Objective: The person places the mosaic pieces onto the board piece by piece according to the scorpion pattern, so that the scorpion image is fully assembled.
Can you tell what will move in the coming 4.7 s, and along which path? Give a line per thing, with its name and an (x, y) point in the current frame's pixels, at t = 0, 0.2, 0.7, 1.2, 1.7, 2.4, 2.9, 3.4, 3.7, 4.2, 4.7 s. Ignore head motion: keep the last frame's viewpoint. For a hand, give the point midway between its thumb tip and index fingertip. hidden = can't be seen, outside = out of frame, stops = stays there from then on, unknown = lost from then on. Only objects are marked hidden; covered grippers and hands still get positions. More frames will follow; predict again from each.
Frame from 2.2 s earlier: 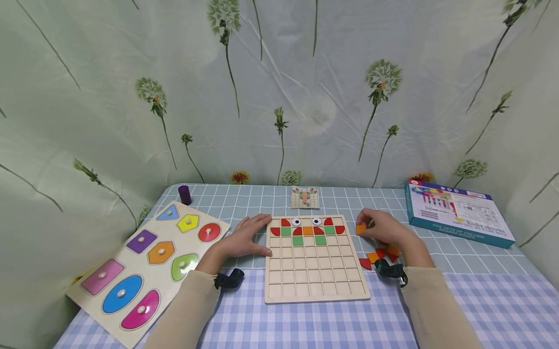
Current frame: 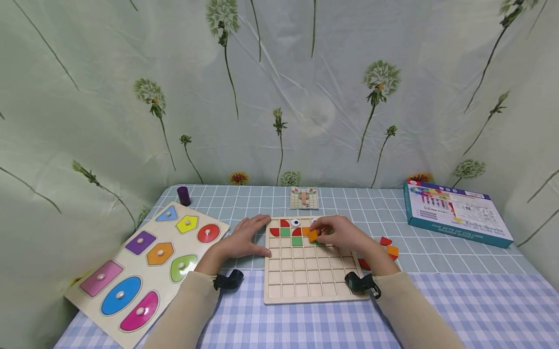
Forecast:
right hand: (311, 237) (309, 238) (307, 242) (308, 239) (321, 228) (349, 235) (366, 241) (376, 248) (379, 247) (380, 248) (373, 240)

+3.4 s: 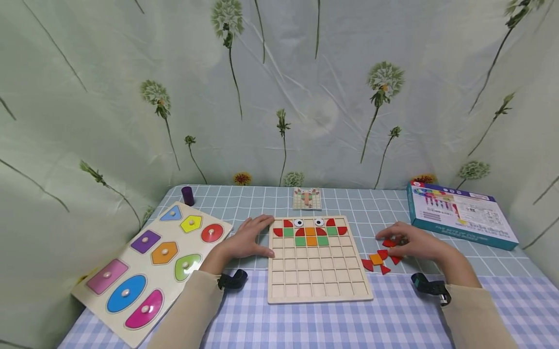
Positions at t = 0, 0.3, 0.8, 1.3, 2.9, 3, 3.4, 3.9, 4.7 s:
red quarter-circle tile: (389, 243) (389, 243) (387, 244) (380, 238) (339, 238) (338, 239) (333, 245) (329, 248) (327, 248)
right hand: (379, 249) (382, 248) (383, 249) (376, 241) (335, 239) (334, 240) (329, 245) (324, 250) (323, 250)

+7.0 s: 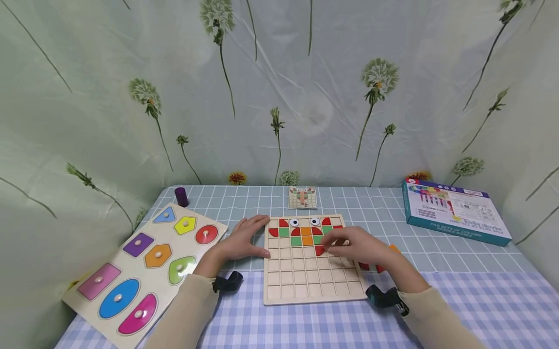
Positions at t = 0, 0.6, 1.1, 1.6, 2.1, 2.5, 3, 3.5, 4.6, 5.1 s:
orange square tile: hidden (372, 259) (371, 257) (365, 247) (350, 237) (340, 233) (328, 235) (318, 241) (309, 251) (309, 250)
right hand: (322, 250) (355, 251) (366, 262) (359, 252) (344, 240) (334, 236) (322, 238) (315, 245) (308, 253) (312, 255)

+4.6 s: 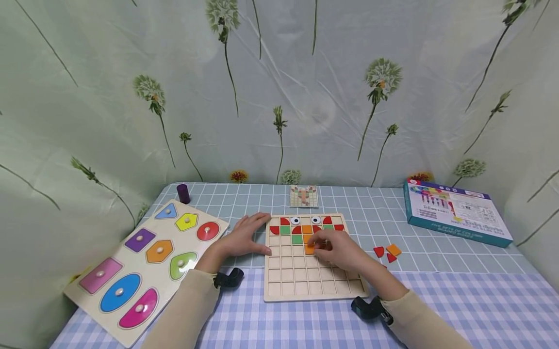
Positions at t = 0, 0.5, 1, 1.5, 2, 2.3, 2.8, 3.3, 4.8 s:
red quarter-circle tile: (364, 262) (364, 262) (364, 262) (364, 261) (363, 256) (361, 253) (356, 239) (348, 233) (301, 245)
right hand: (309, 251) (312, 253) (336, 244) (358, 258) (359, 259) (358, 257) (351, 242) (341, 233) (295, 243)

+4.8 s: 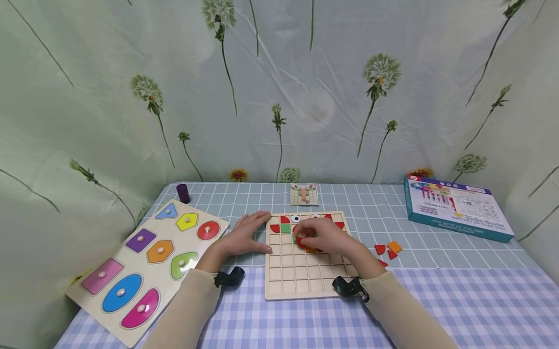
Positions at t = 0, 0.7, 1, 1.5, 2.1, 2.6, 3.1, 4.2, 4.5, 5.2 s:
orange square tile: (395, 247) (395, 247) (395, 247) (395, 247) (395, 247) (395, 247) (395, 247) (387, 238) (381, 231) (365, 226)
right hand: (295, 241) (293, 247) (295, 249) (295, 248) (327, 234) (361, 235) (388, 244) (383, 242) (377, 236) (360, 225)

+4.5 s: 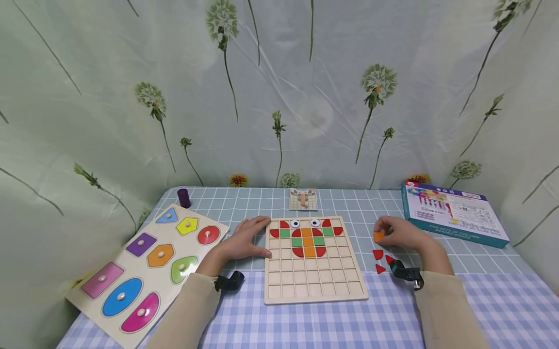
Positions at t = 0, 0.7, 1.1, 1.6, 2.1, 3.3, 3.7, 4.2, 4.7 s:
orange square tile: (379, 236) (363, 230) (343, 236) (315, 257) (311, 261) stops
right hand: (375, 241) (358, 229) (338, 235) (311, 256) (306, 260) (324, 260) (341, 248) (360, 244) (371, 254)

